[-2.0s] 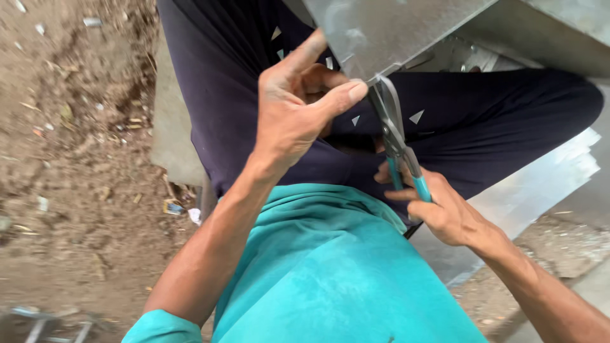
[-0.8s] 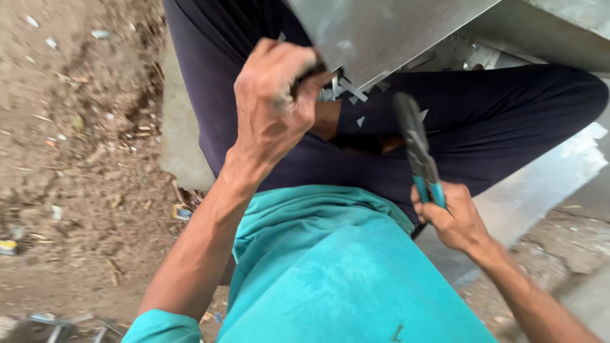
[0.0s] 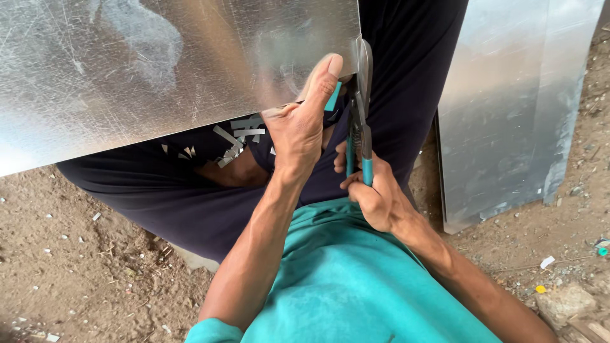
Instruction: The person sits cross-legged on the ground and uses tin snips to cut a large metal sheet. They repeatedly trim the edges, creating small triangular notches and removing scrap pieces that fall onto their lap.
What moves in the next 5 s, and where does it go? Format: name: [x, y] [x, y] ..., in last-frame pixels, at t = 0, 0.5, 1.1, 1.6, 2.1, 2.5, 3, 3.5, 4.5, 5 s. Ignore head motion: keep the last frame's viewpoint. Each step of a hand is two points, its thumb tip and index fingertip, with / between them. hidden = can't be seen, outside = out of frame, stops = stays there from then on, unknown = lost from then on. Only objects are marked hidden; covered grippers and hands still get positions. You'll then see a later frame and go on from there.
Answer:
tin snips with teal handles: [360, 119] [361, 126] [358, 130] [305, 159] [266, 153] [281, 158] [329, 147] [327, 144] [317, 137] [329, 109]
shiny metal sheet: [176, 62] [156, 68] [116, 84] [185, 67] [193, 79] [209, 87] [193, 103] [190, 120] [186, 115] [199, 57]
left hand: [332, 74]/[325, 59] [301, 82]/[295, 75] [220, 92]/[244, 68] [130, 180]/[143, 163] [155, 183]/[165, 169] [109, 153]/[158, 167] [272, 104]/[278, 87] [273, 111]/[277, 97] [168, 141]/[163, 127] [191, 142]/[176, 129]
right hand: [356, 189]/[338, 154] [381, 172]/[385, 163] [370, 182]/[367, 180] [337, 209]/[321, 193] [303, 200]/[293, 188] [312, 190]/[310, 185] [337, 215]/[315, 177] [331, 207]/[314, 177] [359, 169]/[355, 157] [368, 162]/[347, 144]

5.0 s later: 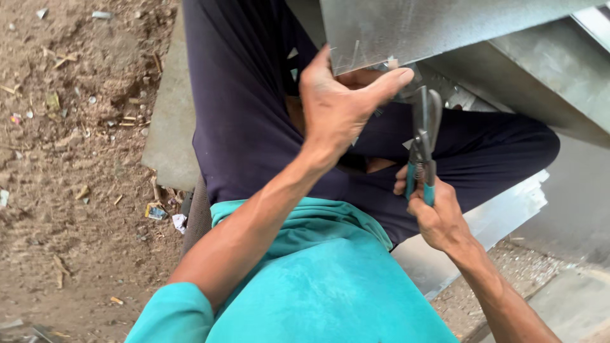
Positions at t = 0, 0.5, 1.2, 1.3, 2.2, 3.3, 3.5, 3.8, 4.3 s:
tin snips with teal handles: [423, 148] [401, 114] [403, 140] [402, 128] [409, 188] [388, 204] [389, 202] [438, 201] [428, 181]
shiny metal sheet: [424, 27] [454, 27] [435, 38] [435, 41] [432, 53] outside outside [441, 11] [444, 47]
left hand: [401, 73]/[378, 48] [364, 69]/[350, 22] [386, 72]/[383, 36] [399, 75]/[395, 41] [412, 85]/[416, 61] [351, 93]/[363, 75] [371, 97]/[389, 41] [435, 74]/[423, 63] [474, 127]/[472, 126]
right hand: [416, 205]/[403, 180] [409, 186]/[387, 149] [393, 199]/[375, 158] [387, 200]/[373, 158] [392, 235]/[382, 224] [370, 244]/[360, 235] [373, 241]/[363, 233] [396, 234]/[390, 223] [397, 225]/[390, 197]

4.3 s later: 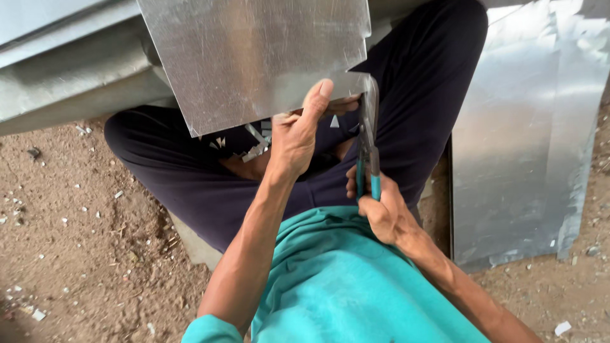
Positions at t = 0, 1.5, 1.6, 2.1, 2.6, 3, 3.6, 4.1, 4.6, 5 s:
tin snips with teal handles: [369, 143] [369, 142] [369, 141] [348, 171] [320, 162] [360, 194] [408, 179] [372, 197] [353, 152] [437, 166]
shiny metal sheet: [262, 52] [271, 63] [272, 62] [318, 68] [313, 62] [352, 27] outside outside [488, 185] [513, 166]
left hand: [326, 91]/[340, 81] [341, 90]/[345, 81] [334, 91]/[336, 82] [248, 144]/[247, 130] [243, 158]/[226, 151] [319, 149]/[312, 159] outside outside [478, 172]/[454, 165] [397, 83]/[403, 61]
right hand: [364, 204]/[349, 181] [368, 196]/[362, 196] [369, 198]/[362, 197] [371, 227]/[354, 209] [349, 216]/[347, 207] [377, 243]/[373, 240] [391, 233]/[378, 224] [365, 243]/[351, 237] [339, 210]/[338, 196] [405, 206]/[396, 194]

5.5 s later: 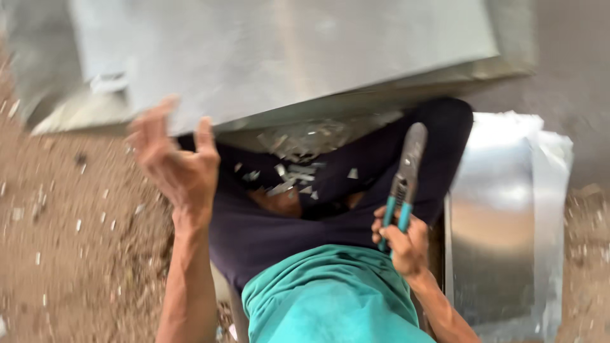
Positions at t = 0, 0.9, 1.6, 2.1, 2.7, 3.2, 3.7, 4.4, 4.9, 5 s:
tin snips with teal handles: [405, 183] [302, 175] [355, 181] [341, 167] [347, 160] [354, 163] [343, 162] [331, 196] [294, 171] [291, 169]
dull grey metal sheet: [286, 52] [282, 83] [254, 114] [236, 129] [213, 116] [200, 119] [258, 110] [249, 122] [225, 125] [221, 127]
left hand: [206, 127]/[187, 114] [241, 143]/[239, 130] [287, 132]/[294, 142] [308, 135]/[313, 131] [277, 107]/[279, 112] [269, 125]/[269, 125] [328, 118]/[327, 114] [253, 126]/[256, 128] [222, 174]/[199, 152] [217, 174]/[194, 152]
right hand: [389, 229]/[379, 217] [313, 223]/[306, 210] [351, 230]/[344, 210] [329, 224]/[325, 192] [365, 195]/[368, 189] [351, 217]/[343, 212] [333, 212]/[325, 202] [343, 240]/[331, 227] [327, 207]/[310, 191] [326, 204]/[311, 192]

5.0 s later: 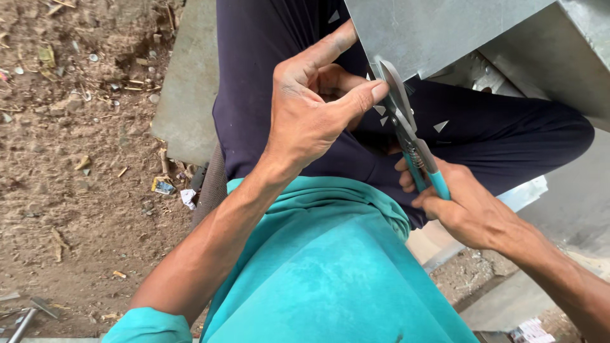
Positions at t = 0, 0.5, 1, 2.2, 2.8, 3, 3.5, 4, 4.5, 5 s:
tin snips with teal handles: [408, 133] [448, 173] [411, 195] [398, 183] [413, 184] [416, 185] [440, 150] [438, 150] [429, 197] [423, 178]
dull grey metal sheet: [434, 29] [467, 64] [462, 60] [548, 90] outside [598, 63] [573, 48] [573, 58] [505, 40] [555, 100]
left hand: [382, 88]/[364, 19] [454, 129]/[456, 114] [428, 98]/[416, 80] [502, 0]/[469, 24] [487, 48]/[480, 36] [451, 31]/[446, 15] [420, 80]/[399, 70] [428, 83]/[391, 73] [445, 9]/[437, 29] [448, 92]/[445, 86]
right hand: [429, 203]/[402, 169] [443, 223]/[438, 213] [411, 244]/[401, 223] [390, 225]/[386, 221] [397, 227]/[390, 224] [419, 231]/[408, 212] [468, 210]/[439, 180] [474, 198]/[470, 196] [420, 242]/[417, 242] [410, 230]/[399, 205]

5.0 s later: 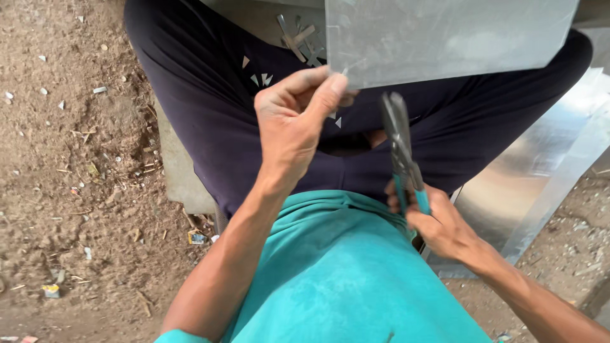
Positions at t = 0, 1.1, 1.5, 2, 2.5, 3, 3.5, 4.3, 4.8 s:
tin snips with teal handles: [404, 157] [438, 154] [429, 143] [432, 128] [405, 167] [377, 117] [390, 122] [395, 124] [409, 165]
dull grey metal sheet: [448, 38] outside outside outside [349, 25] [329, 23] [337, 28] [357, 27] [354, 20]
small metal strip: hidden hidden hidden hidden hidden hidden hidden [329, 95] [314, 77]
left hand: [340, 88]/[343, 79] [432, 50]/[423, 55] [449, 61]/[436, 57] [451, 65]/[437, 64] [320, 33]/[307, 32] [305, 82]/[305, 81] [317, 92]/[318, 95] [333, 107]/[330, 102] [318, 95]/[323, 87]
right hand: [410, 217]/[392, 194] [413, 209]/[396, 183] [413, 196]/[397, 173] [415, 185]/[401, 180] [417, 218]/[399, 200] [410, 183]/[374, 131] [416, 169]/[408, 163] [424, 171]/[424, 171] [427, 208]/[426, 207]

